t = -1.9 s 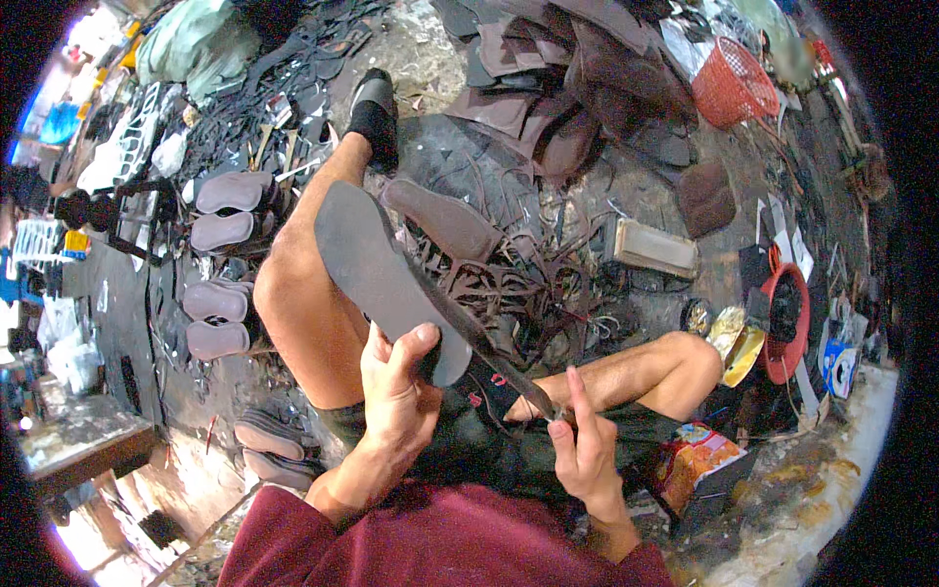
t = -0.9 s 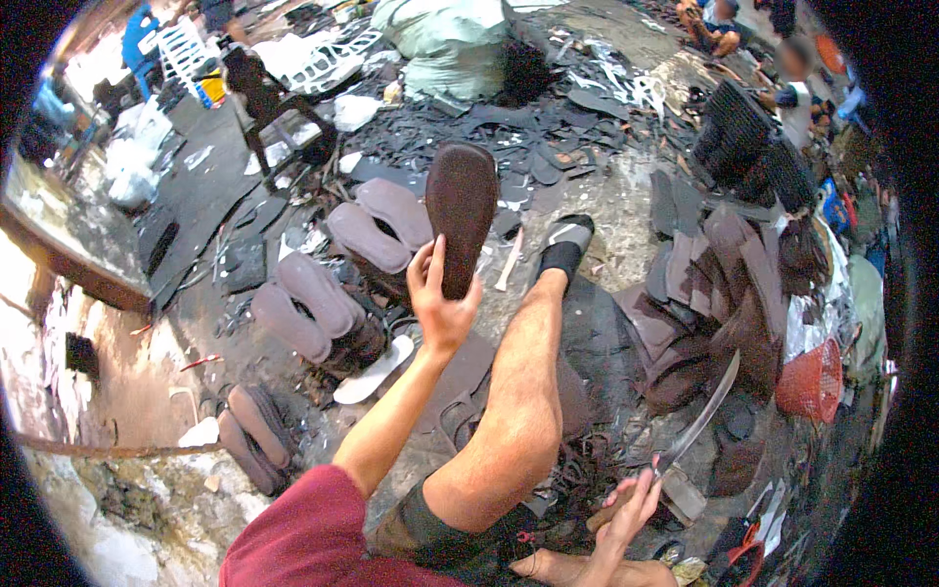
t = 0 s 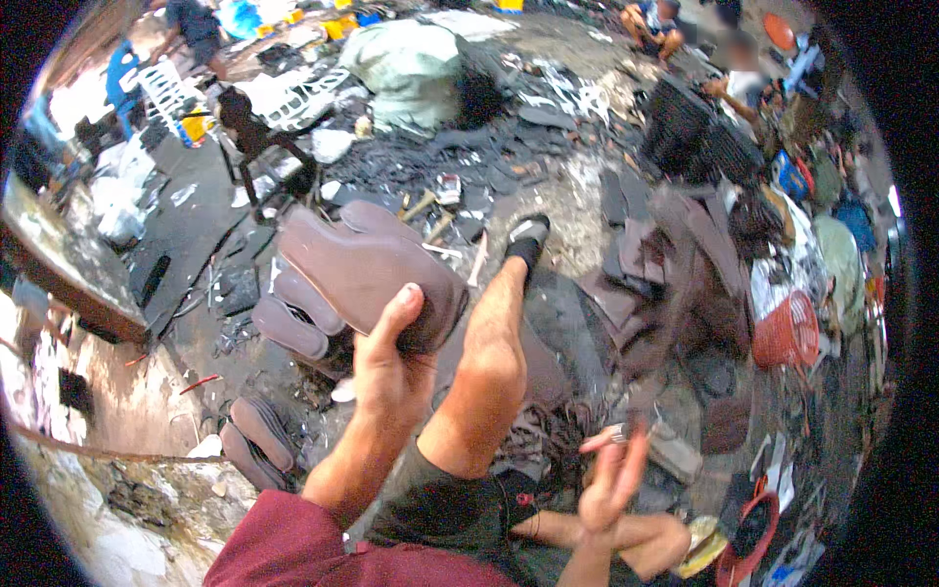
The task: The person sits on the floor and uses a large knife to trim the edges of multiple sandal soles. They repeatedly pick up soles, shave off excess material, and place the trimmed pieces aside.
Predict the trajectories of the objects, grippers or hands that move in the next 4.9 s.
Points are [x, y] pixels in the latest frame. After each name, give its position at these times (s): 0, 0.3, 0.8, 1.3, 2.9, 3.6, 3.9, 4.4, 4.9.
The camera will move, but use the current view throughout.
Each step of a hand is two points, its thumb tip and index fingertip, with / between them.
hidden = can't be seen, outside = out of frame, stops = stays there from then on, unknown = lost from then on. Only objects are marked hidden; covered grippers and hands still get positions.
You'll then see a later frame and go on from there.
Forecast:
large knife with wooden handle: [646, 379] [531, 414] [536, 413] [561, 426] [712, 362] [680, 393] [642, 382] [585, 370] [602, 484]
brown and grey sandal sole: [374, 279] [426, 342] [452, 349] [460, 355] [506, 379] [428, 220] [370, 218] [384, 220] [384, 220]
brown and grey sandal sole: [543, 370] [543, 370] [543, 370] [543, 370] [543, 370] [543, 370] [543, 370] [545, 352] [528, 413]
left hand: [398, 287]/[399, 268] [451, 339]/[477, 344] [475, 350]/[508, 349] [487, 359]/[505, 349] [551, 401]/[526, 369] [417, 213]/[393, 209] [358, 209]/[337, 215] [387, 323]/[373, 299] [526, 399]/[522, 380]
right hand: [609, 446]/[625, 412] [547, 502]/[558, 471] [537, 499]/[551, 469] [561, 505]/[569, 476] [626, 407]/[659, 365] [643, 388]/[634, 380] [594, 410]/[599, 410] [559, 394]/[581, 393] [590, 524]/[604, 506]

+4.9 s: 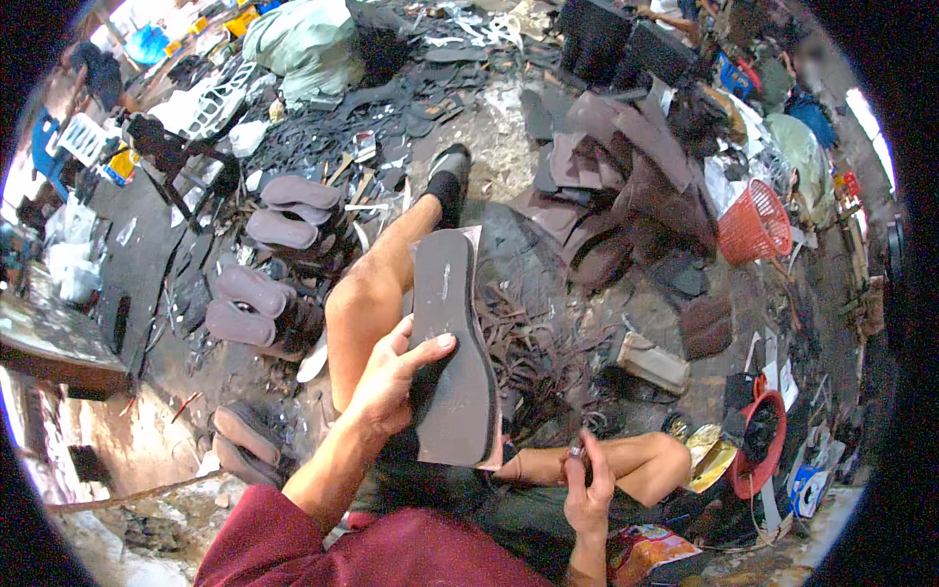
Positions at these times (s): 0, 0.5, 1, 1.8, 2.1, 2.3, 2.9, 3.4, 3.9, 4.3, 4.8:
large knife with wooden handle: [574, 411] [474, 418] [397, 331] [400, 383] [370, 369] [401, 365] [526, 400] [415, 383] [440, 385] [411, 269] [428, 414]
brown and grey sandal sole: [452, 348] [422, 374] [417, 409] [389, 386] [388, 389] [404, 411] [464, 319] [432, 347] [426, 352] [424, 350] [400, 405]
left hand: [451, 333]/[452, 315] [421, 371]/[422, 351] [388, 345]/[400, 330] [404, 384]/[413, 374] [429, 405]/[430, 388] [431, 410]/[447, 381] [473, 326]/[491, 316] [448, 417]/[440, 395] [445, 414]/[439, 391] [454, 427]/[443, 394] [378, 363]/[392, 355]
right hand: [570, 458]/[581, 435] [531, 468]/[525, 448] [454, 418]/[458, 384] [492, 435]/[481, 403] [478, 386]/[453, 359] [487, 381]/[464, 358] [554, 473]/[562, 447] [504, 456]/[500, 426] [502, 451]/[502, 423] [470, 343]/[466, 311] [491, 466]/[487, 436]

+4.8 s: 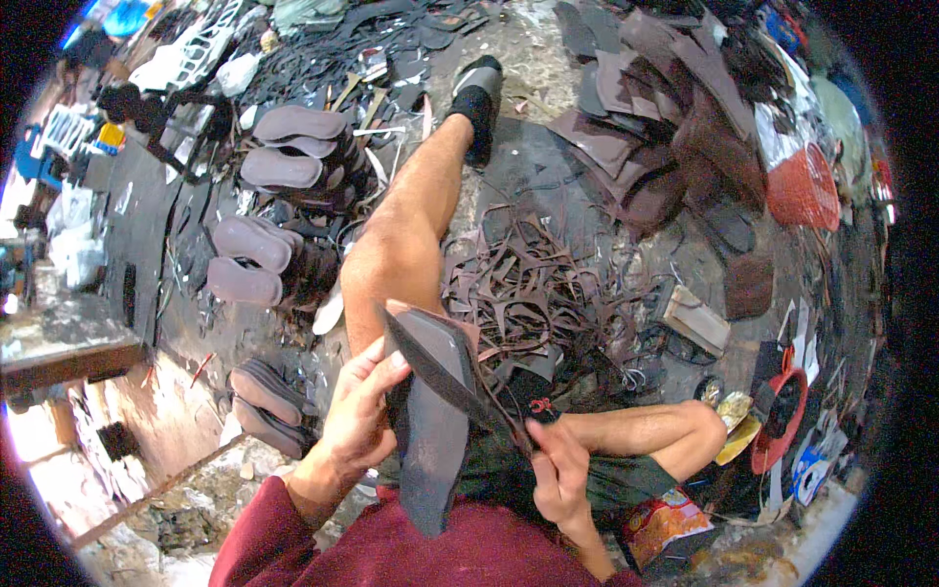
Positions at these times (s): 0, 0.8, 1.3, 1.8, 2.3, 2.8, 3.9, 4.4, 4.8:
large knife with wooden handle: [462, 393] [416, 348] [630, 291] [553, 404] [450, 348] [699, 298] [779, 223] [622, 136] [732, 222]
brown and grey sandal sole: [434, 418] [446, 428] [471, 318] [503, 346] [480, 355] [569, 395] [302, 118] [289, 128] [289, 128]
brown and grey sandal sole: hidden hidden hidden hidden hidden hidden hidden [580, 142] [574, 224]
brown and grey sandal sole: hidden hidden hidden hidden hidden hidden hidden [605, 155] [619, 216]
left hand: [401, 352]/[418, 334] [450, 397]/[454, 377] [493, 346]/[492, 306] [500, 353]/[515, 329] [499, 423]/[493, 376] [506, 358]/[487, 299] [311, 114]/[296, 104] [347, 99]/[344, 90] [442, 323]/[421, 259]
right hand: [532, 451]/[531, 420] [555, 383]/[522, 339] [619, 404]/[631, 351] [610, 483]/[615, 458] [562, 411]/[558, 384] [583, 380]/[619, 334] [810, 314]/[812, 264] [606, 161]/[627, 167] [661, 244]/[678, 255]

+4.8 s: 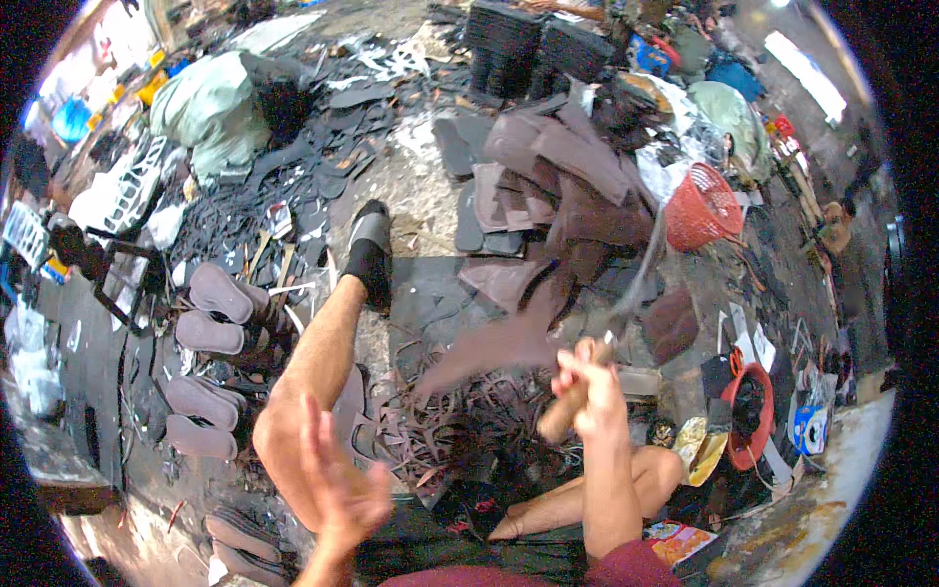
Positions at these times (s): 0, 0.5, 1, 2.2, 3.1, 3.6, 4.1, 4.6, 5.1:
large knife with wooden handle: [624, 308] [611, 426] [490, 501] hidden [439, 533] [412, 527] [521, 488] [510, 497] [432, 455]
brown and grey sandal sole: [477, 357] [404, 415] [394, 448] [384, 464] [392, 559] [393, 553] [417, 536] [422, 443] [392, 450]
brown and grey sandal sole: [521, 335] [475, 352] [473, 389] [474, 418] [465, 361] stops
left hand: [377, 462]/[347, 419] [401, 406]/[396, 391] [397, 439]/[389, 423] [403, 476]/[390, 446] [380, 532]/[385, 507] [397, 541]/[400, 520] [404, 566]/[435, 509] [454, 478]/[429, 437] [421, 516]/[399, 465]
right hand: [559, 352]/[578, 355] [586, 513]/[595, 484] [547, 554]/[544, 533] [447, 415]/[448, 383] [536, 547]/[524, 528] [516, 531]/[501, 507] [534, 494]/[511, 474] [553, 554]/[552, 530] [497, 505]/[491, 479]

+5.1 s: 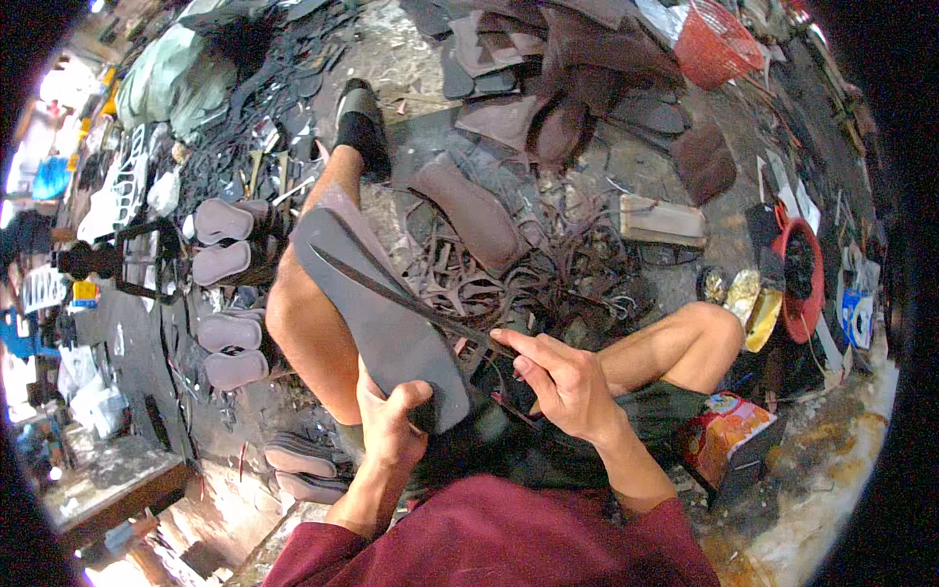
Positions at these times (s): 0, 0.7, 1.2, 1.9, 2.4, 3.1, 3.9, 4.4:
large knife with wooden handle: [425, 311] [403, 311] [430, 392] [379, 386] [329, 382] [466, 275] [457, 353] [613, 198]
brown and grey sandal sole: [381, 316] [427, 432] [419, 439] [403, 440] [422, 451] [388, 295] [374, 321] [382, 309]
left hand: [425, 389]/[397, 334] [356, 354]/[378, 341] [347, 376]/[364, 357] [339, 384]/[349, 370] [410, 401]/[413, 375] [402, 299]/[400, 248] [391, 339]/[398, 315] [439, 350]/[416, 317]
right hand: [515, 363]/[500, 330] [480, 409]/[465, 384] [496, 419]/[485, 390] [476, 401]/[449, 367] [419, 354]/[375, 308] [578, 392]/[597, 317] [562, 428]/[568, 371] [581, 355]/[596, 274]

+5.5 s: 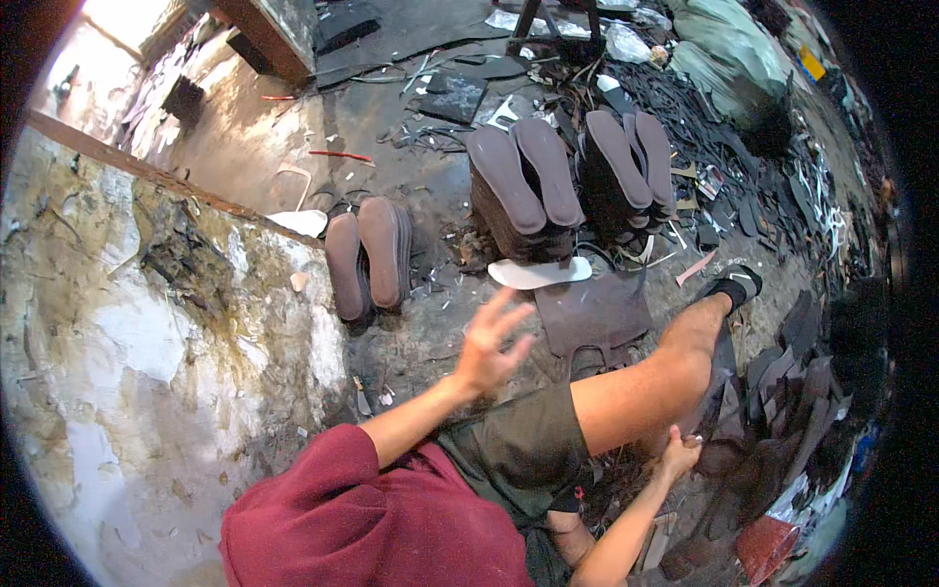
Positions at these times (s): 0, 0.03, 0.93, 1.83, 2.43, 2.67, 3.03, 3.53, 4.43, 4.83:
large knife with wooden handle: hidden hidden [619, 518] [684, 404] [611, 444] [641, 411] [684, 436] [660, 510] [724, 382] [701, 434]
brown and grey sandal sole: [690, 411] [692, 419] [638, 447] [613, 466] [571, 471] [578, 475] [598, 486] [713, 448] [629, 424] [613, 456]
left hand: [523, 333]/[520, 298] [550, 353]/[556, 320] [653, 439]/[651, 410] [669, 423]/[670, 392] [635, 433]/[631, 427] [628, 453]/[624, 445] [646, 444]/[634, 446] [723, 480]/[721, 458] [594, 508]/[608, 474] [662, 422]/[668, 408]
right hand: [680, 430]/[689, 441] [685, 433]/[693, 443] [590, 554]/[607, 536] [637, 472]/[669, 455] [587, 512]/[617, 495] [641, 502]/[657, 473] [689, 502]/[687, 475] [599, 567]/[624, 555] [675, 451]/[705, 430] [610, 515]/[644, 483]

